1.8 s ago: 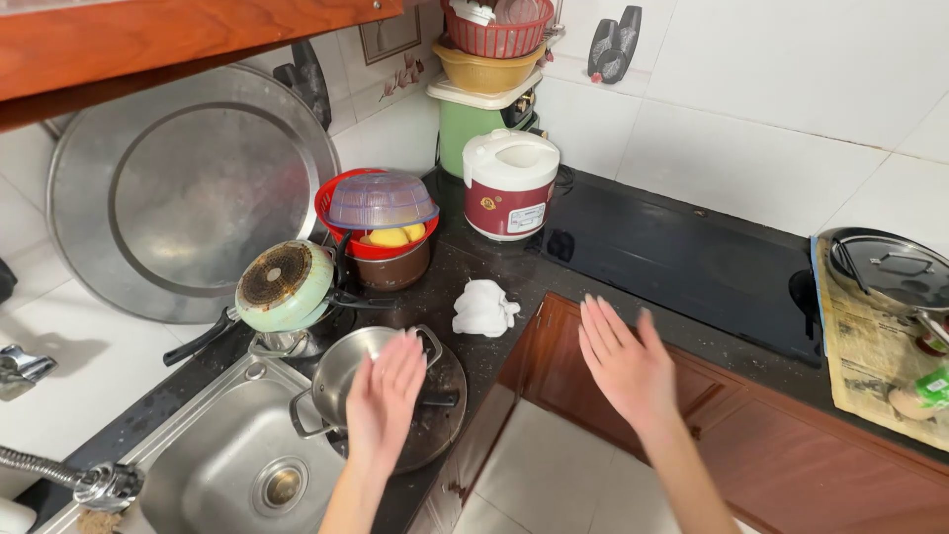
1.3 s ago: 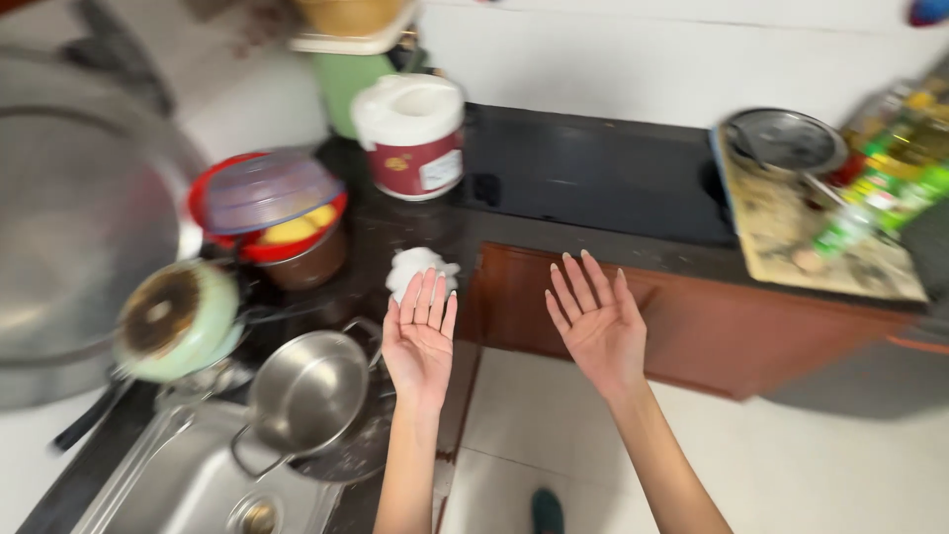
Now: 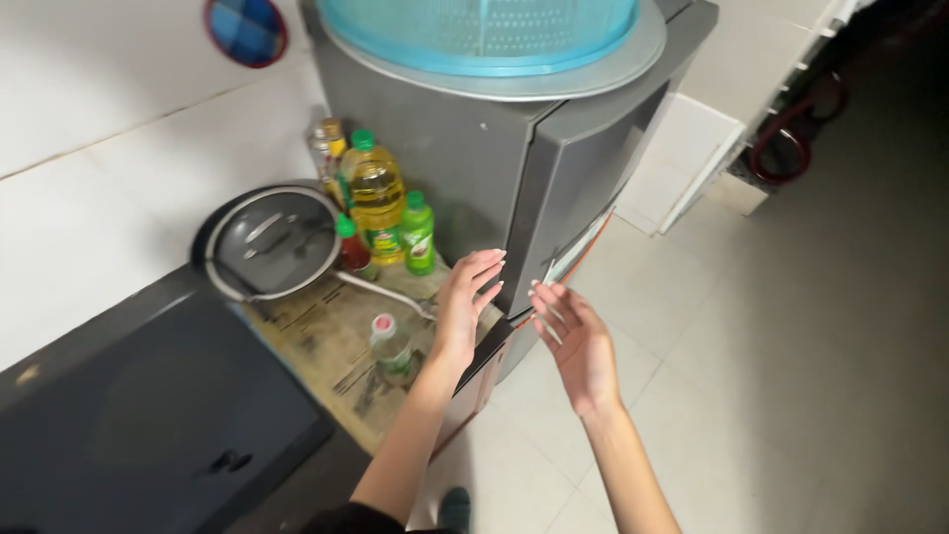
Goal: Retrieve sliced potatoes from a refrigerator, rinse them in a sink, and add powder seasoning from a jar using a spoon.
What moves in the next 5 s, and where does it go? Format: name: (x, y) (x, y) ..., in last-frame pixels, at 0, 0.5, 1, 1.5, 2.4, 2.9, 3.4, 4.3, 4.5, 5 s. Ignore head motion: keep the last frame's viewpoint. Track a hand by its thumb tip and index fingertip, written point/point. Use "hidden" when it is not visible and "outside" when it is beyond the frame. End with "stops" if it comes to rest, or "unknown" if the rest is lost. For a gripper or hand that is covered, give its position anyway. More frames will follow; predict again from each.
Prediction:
gray freezer door: (593, 193) (587, 175) (596, 123) (732, 107) stops
pink plastic bowl: hidden hidden hidden (534, 100) (534, 100) (490, 97) (499, 100) (609, 112) (633, 122) (659, 137)
sliced potato sticks: hidden hidden hidden (570, 75) (570, 75) (514, 75) (523, 80) (644, 91) (667, 100) (691, 119)
left hand: (473, 258)/(494, 251) (518, 181)/(505, 182) (516, 140)/(497, 152) (588, 150)/(580, 172) (502, 155)/(497, 163) (485, 121)/(480, 131) (479, 129)/(469, 141) (539, 153)/(540, 164) (559, 163)/(560, 172) (588, 174)/(574, 181)
right hand: (580, 295)/(554, 285) (581, 216)/(570, 209) (631, 117)/(623, 110) (676, 161)/(669, 139) (525, 113)/(514, 133) (474, 113)/(467, 140) (496, 132)/(485, 151) (612, 172)/(590, 173) (636, 183)/(614, 182) (661, 206)/(644, 211)

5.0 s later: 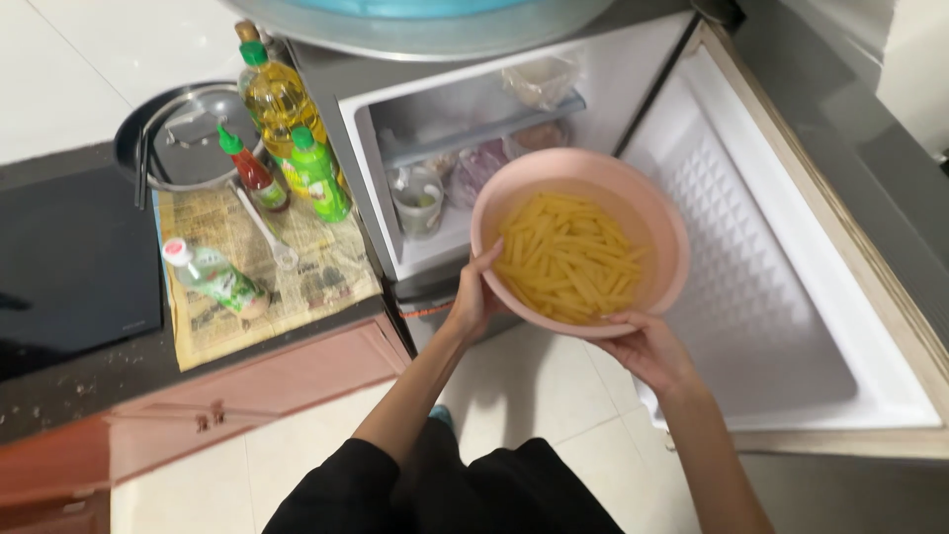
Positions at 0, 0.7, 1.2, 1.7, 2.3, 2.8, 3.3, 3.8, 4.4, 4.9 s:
pink plastic bowl: (580, 242) (351, 288) outside outside outside outside (45, 282) outside outside outside
sliced potato sticks: (566, 257) (329, 322) outside outside outside outside (51, 292) outside outside outside
left hand: (497, 242)/(507, 236) (274, 330)/(297, 300) outside outside outside outside outside/(25, 309) outside (49, 333)/(86, 325) (378, 363)/(400, 360)
right hand: (621, 315)/(604, 309) (454, 329)/(432, 330) (181, 377)/(178, 386) (49, 430)/(54, 437) (58, 380)/(65, 381) (105, 339)/(112, 334) (135, 325)/(145, 321) (92, 301)/(137, 278) (276, 418)/(295, 407) (706, 450)/(781, 520)

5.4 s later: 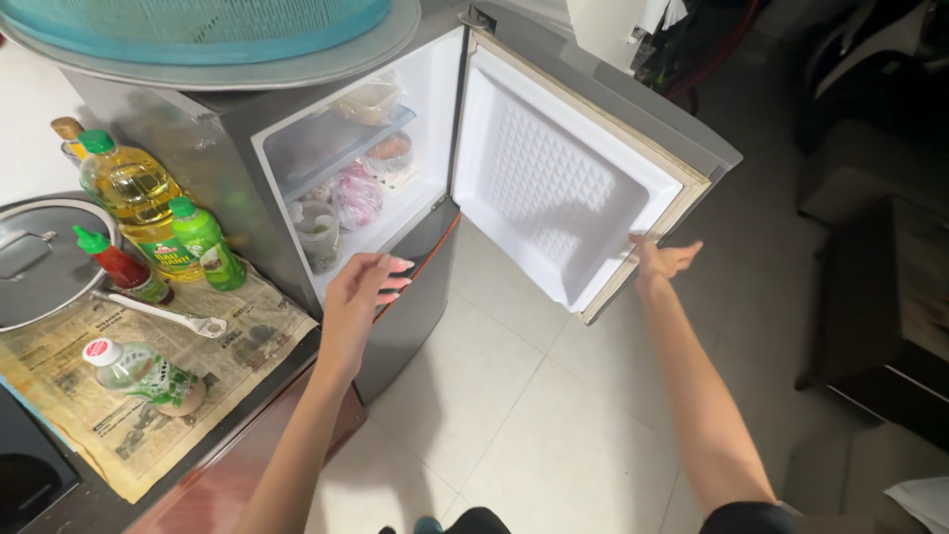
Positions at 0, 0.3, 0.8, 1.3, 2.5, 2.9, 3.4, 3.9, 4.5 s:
gray freezer door: (578, 178) (541, 188) (342, 206) (194, 149) hidden hidden hidden hidden hidden
left hand: (382, 260)/(395, 263) (359, 270)/(374, 271) (198, 289)/(231, 290) outside outside outside outside outside outside
right hand: (626, 236)/(691, 240) (584, 246)/(645, 239) (413, 321)/(457, 276) (223, 242)/(177, 199) outside outside outside outside outside

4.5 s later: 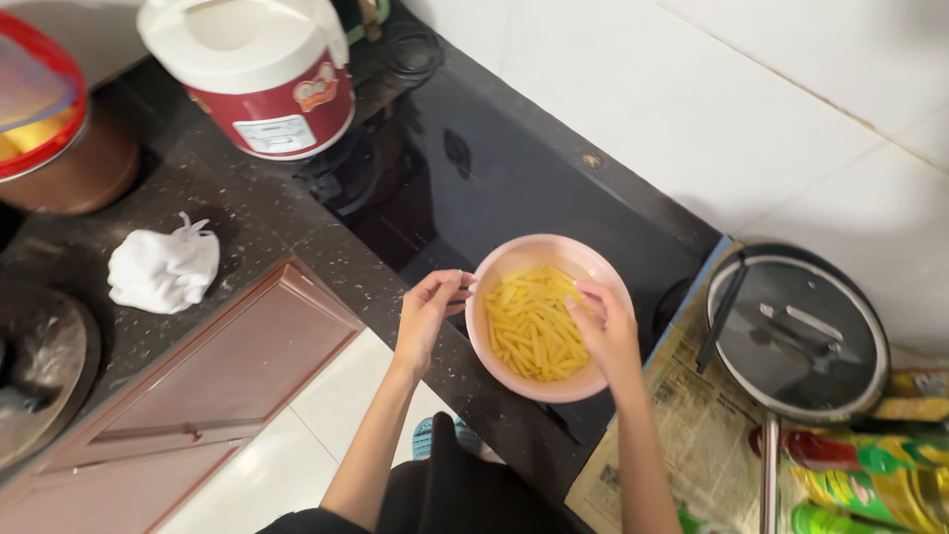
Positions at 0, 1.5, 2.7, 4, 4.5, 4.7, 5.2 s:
pink plastic bowl: (549, 317) (417, 324) (319, 283) (347, 257) stops
sliced potato sticks: (535, 323) (404, 335) (295, 283) (292, 275) stops
blue plastic colander: (27, 86) (27, 86) (27, 86) outside outside outside outside
left hand: (455, 277)/(470, 280) (324, 312)/(311, 321) (157, 229)/(155, 233) outside outside outside outside
right hand: (574, 301)/(584, 283) (474, 291)/(491, 302) (320, 232)/(344, 211) outside outside outside outside

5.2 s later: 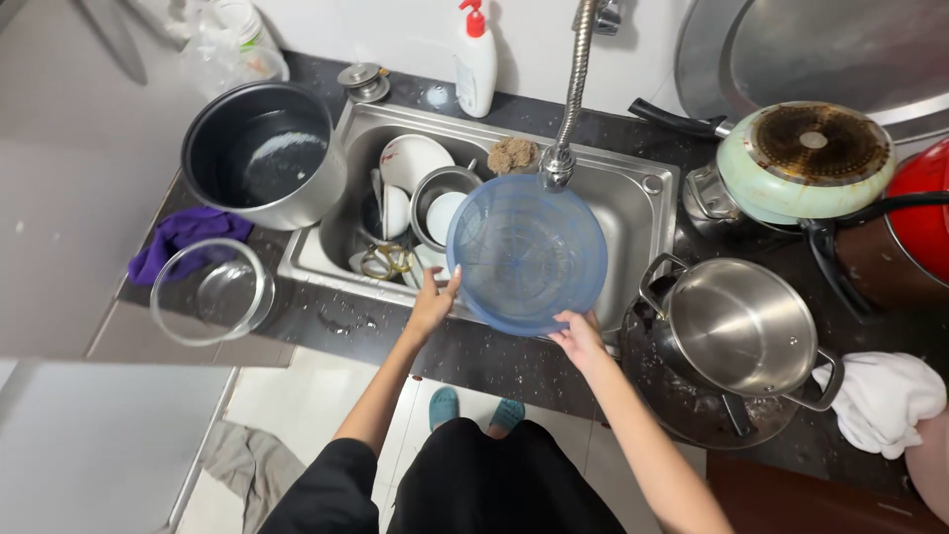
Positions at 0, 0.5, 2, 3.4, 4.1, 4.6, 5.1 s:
pink plastic bowl: (934, 460) (934, 460) (934, 460) outside (715, 332) (586, 310) (570, 307)
sliced potato sticks: outside outside outside outside (744, 341) (585, 306) (566, 304)
blue plastic colander: (526, 254) (561, 264) (584, 231) stops
left hand: (459, 274)/(442, 266) (527, 267)/(518, 270) (802, 362)/(774, 336) outside (633, 280)/(620, 280) (510, 261)/(503, 261) (504, 256)/(498, 260)
right hand: (558, 316)/(569, 300) (595, 326)/(593, 330) (877, 425)/(861, 415) outside (868, 367)/(876, 339) (673, 322)/(684, 306) (646, 321)/(644, 316)

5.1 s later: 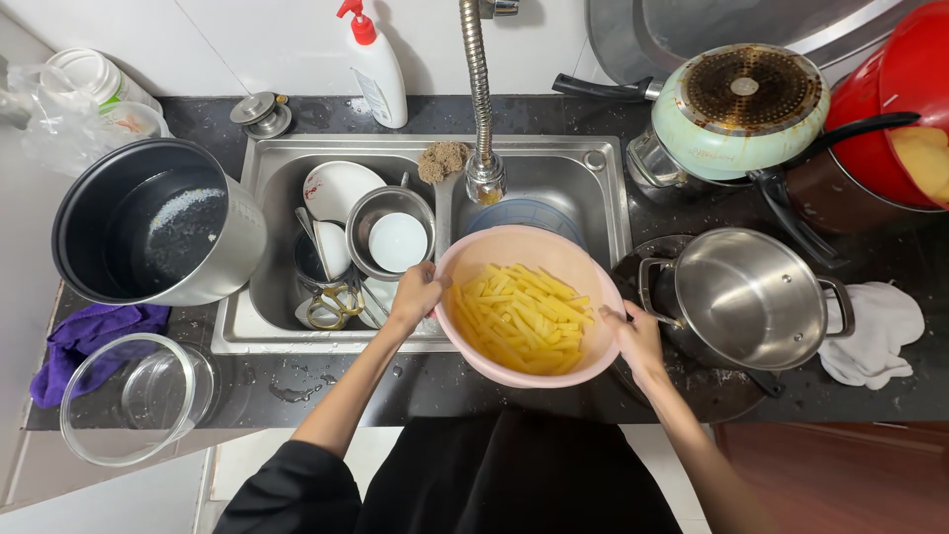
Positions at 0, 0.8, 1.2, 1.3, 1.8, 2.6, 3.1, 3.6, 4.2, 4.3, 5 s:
pink plastic bowl: (529, 307) (522, 310) (524, 312) (524, 310) (531, 285) (540, 257) (548, 240) (551, 255) (534, 259) (541, 251) (468, 267)
sliced potato sticks: (520, 317) (519, 304) (524, 288) (526, 280) (495, 300) (495, 300) (495, 300) (495, 300) hidden hidden hidden
left hand: (447, 280)/(443, 284) (443, 270)/(439, 280) (449, 261)/(444, 273) (451, 259)/(445, 268) (461, 247)/(461, 250) (453, 239)/(466, 240) (439, 249)/(451, 250) (435, 260)/(446, 260) (437, 268)/(450, 269) (437, 268)/(449, 271) (412, 280)/(389, 267)
right hand: (603, 311)/(601, 303) (600, 305)/(596, 305) (611, 301)/(600, 293) (611, 295)/(598, 290) (622, 259)/(610, 260) (602, 254)/(585, 276) (605, 262)/(588, 262) (607, 274)/(590, 274) (596, 278)/(581, 273) (596, 271)/(577, 272) (489, 351)/(480, 326)

